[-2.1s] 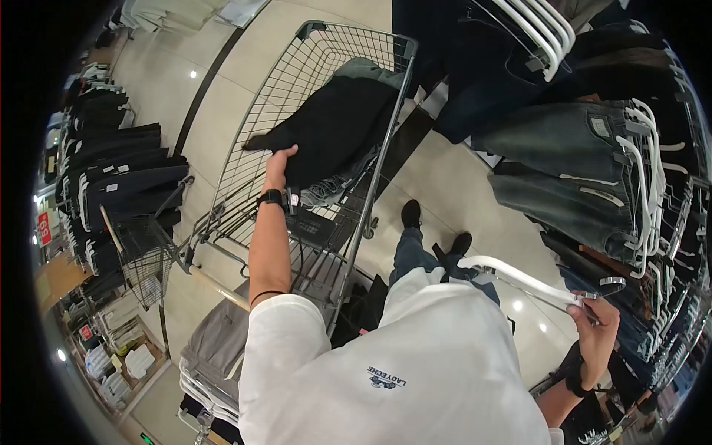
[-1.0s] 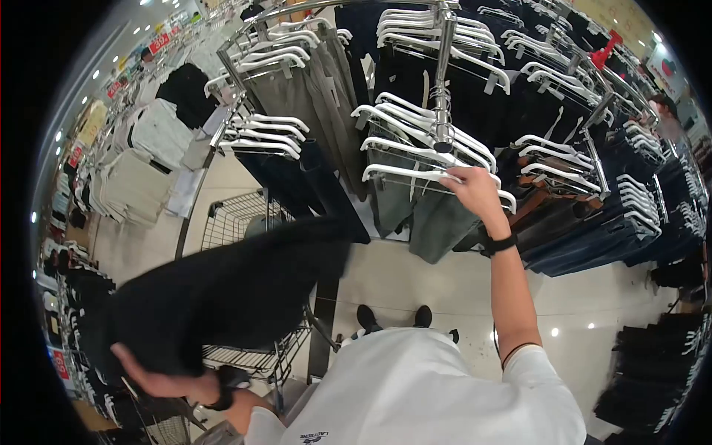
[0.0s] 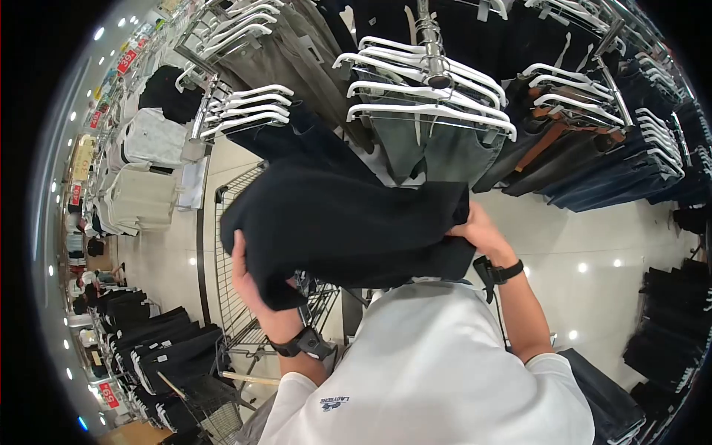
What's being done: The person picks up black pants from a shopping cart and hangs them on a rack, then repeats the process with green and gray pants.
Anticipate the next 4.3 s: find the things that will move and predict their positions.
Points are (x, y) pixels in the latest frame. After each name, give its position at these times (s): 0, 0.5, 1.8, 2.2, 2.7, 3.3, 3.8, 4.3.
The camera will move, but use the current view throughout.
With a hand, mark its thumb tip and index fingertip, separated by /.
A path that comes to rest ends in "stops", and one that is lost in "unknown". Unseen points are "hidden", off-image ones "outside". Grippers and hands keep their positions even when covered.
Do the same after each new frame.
black drawstring pants: (345, 228) (363, 210) (394, 221) (458, 219) (412, 216) (388, 193) (417, 209) (403, 222)
left hand: (238, 239)/(257, 216) (385, 221)/(394, 207) (461, 241)/(453, 211) (419, 245)/(412, 207) (409, 163)/(418, 166) (371, 138)/(374, 132) (310, 147)/(337, 157) (399, 258)/(392, 214)
right hand: (441, 235)/(436, 203) (404, 237)/(406, 191) (431, 241)/(431, 213) (498, 209)/(487, 179) (462, 203)/(485, 157) (460, 232)/(466, 196) (503, 216)/(519, 169) (435, 245)/(455, 229)

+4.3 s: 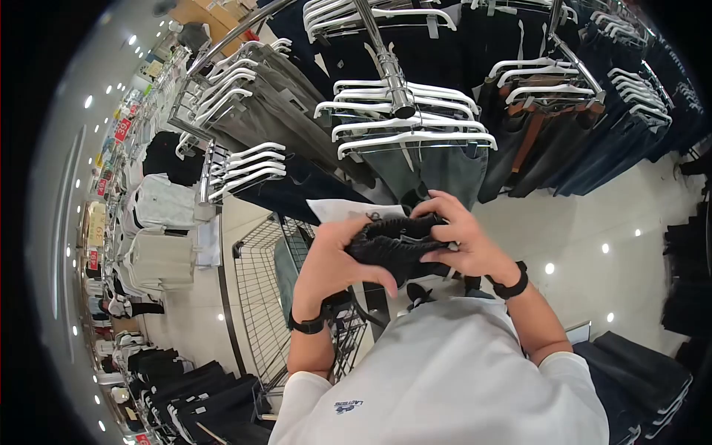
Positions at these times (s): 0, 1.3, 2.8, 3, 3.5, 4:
black drawstring pants: (395, 247) (408, 228) (512, 243) (506, 245) (512, 249) (462, 241)
left hand: (396, 280)/(382, 242) (369, 212)/(370, 196) (465, 243)/(451, 220) (467, 237)/(452, 219) (454, 266)/(446, 237) (477, 289)/(434, 233)
right hand: (429, 262)/(444, 243) (469, 256)/(464, 203) (489, 208)/(460, 208) (484, 210)/(454, 212) (494, 210)/(467, 208) (480, 208)/(479, 198)

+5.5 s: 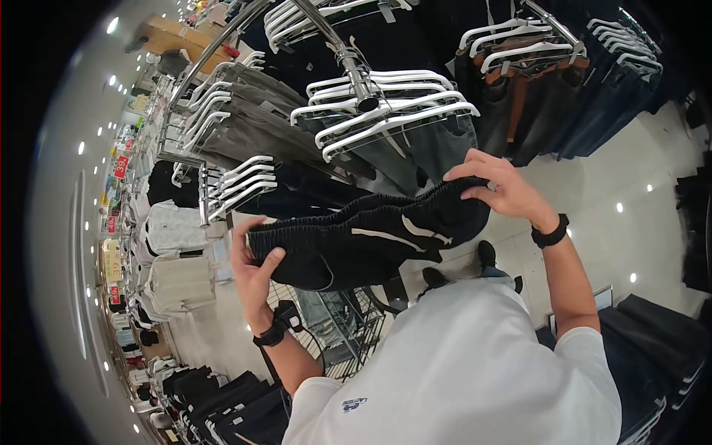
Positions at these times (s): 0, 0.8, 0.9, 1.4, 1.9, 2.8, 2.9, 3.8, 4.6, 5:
black drawstring pants: (362, 239) (383, 229) (379, 225) (372, 239) (395, 238) (399, 232) (394, 230) (398, 194) (388, 192) (396, 207)
left hand: (282, 247)/(257, 218) (304, 238)/(288, 218) (303, 231)/(290, 221) (343, 219)/(327, 211) (338, 232)/(332, 213) (378, 232)/(373, 206) (356, 230)/(348, 190) (358, 163)/(351, 157) (363, 173)/(357, 168) (369, 190)/(365, 185)
right hand: (472, 194)/(451, 177) (490, 167)/(500, 158) (490, 163)/(495, 148) (382, 245)/(367, 181) (381, 221)/(374, 203) (404, 209)/(393, 198) (405, 202)/(395, 193) (390, 174)/(389, 167) (379, 173)/(381, 168) (393, 204)/(389, 165)

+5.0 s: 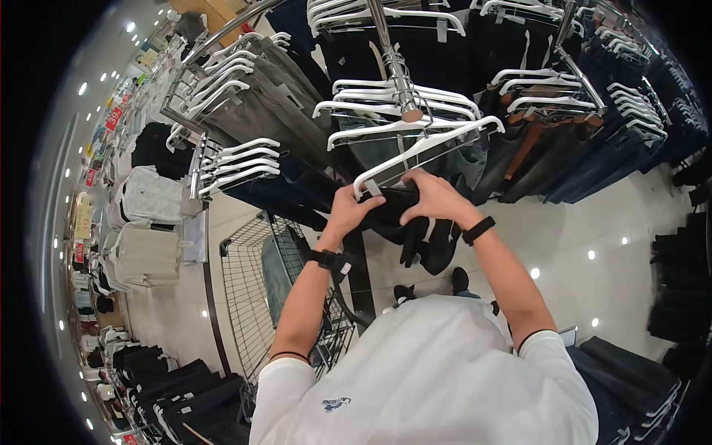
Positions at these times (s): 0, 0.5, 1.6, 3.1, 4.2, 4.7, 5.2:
black drawstring pants: (406, 222) (411, 222) (450, 215) (470, 217) (392, 194) (387, 216) (425, 231)
white clip hanger: (426, 144) (414, 151) (423, 147) (441, 155) (401, 138) (401, 149) (597, 172)
left hand: (382, 200)/(377, 194) (354, 203)/(348, 197) (461, 181)/(466, 158) (493, 175)/(485, 162) (363, 270)/(360, 260) (356, 271)/(340, 259) (390, 254)/(386, 235)
right hand: (405, 219)/(407, 179) (477, 198)/(478, 186) (485, 184)/(492, 164) (499, 187)/(523, 182) (425, 152)/(430, 145) (439, 167)/(442, 157) (596, 125)/(596, 122)

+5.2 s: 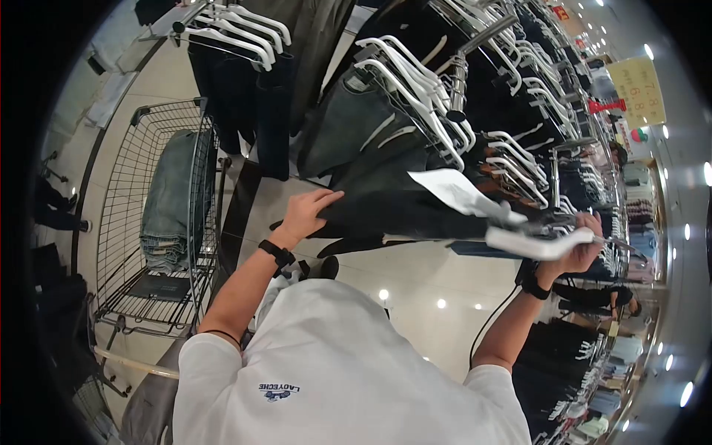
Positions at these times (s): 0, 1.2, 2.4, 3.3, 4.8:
black drawstring pants: (406, 211) (476, 291) (460, 127) (471, 87) (447, 57)
white clip hanger: (545, 245) (525, 285) (495, 96) (511, 53) (463, 21)
left hand: (330, 214)/(341, 193) (499, 159)/(502, 139) (462, 166)/(465, 145) (465, 164)/(470, 144) (494, 183)/(506, 159)
right hand: (583, 222)/(584, 220) (521, 322)/(532, 322) (498, 111)/(501, 111) (520, 65)/(521, 62) (501, 39)/(494, 55)

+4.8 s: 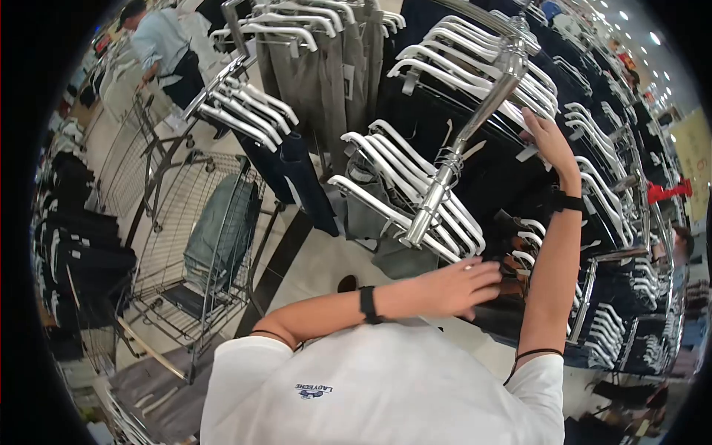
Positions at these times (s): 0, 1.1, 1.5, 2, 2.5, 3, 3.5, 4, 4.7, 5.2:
black drawstring pants: (462, 139) (440, 126) (440, 126) (440, 126) (440, 126) (440, 126) (440, 126) (440, 126) hidden hidden
wire shopping cart: (195, 256) (195, 256) (195, 256) (195, 256) (195, 269) (191, 269) (197, 281) (204, 277) stops
gray-green jeans: (220, 228) (220, 228) (220, 228) (220, 228) (220, 228) (220, 228) (220, 228) (232, 251) (237, 249) (191, 237)
left hand: (476, 315)/(498, 288) (355, 149)/(353, 122) (351, 156)/(347, 146) (288, 200)/(278, 182) (205, 333)/(199, 326) (211, 351)/(210, 339) (215, 367)/(212, 356) (208, 291)/(211, 293) (210, 272)/(211, 274) (153, 245)/(155, 238)
right hand: (524, 110)/(522, 131) (450, 231)/(463, 204) (459, 213)/(468, 195) (468, 220)/(470, 198) (445, 287)/(448, 270) (449, 278)/(457, 263) (423, 258)/(436, 243) (415, 253)/(422, 237) (415, 290)/(424, 274) (433, 299)/(439, 287)

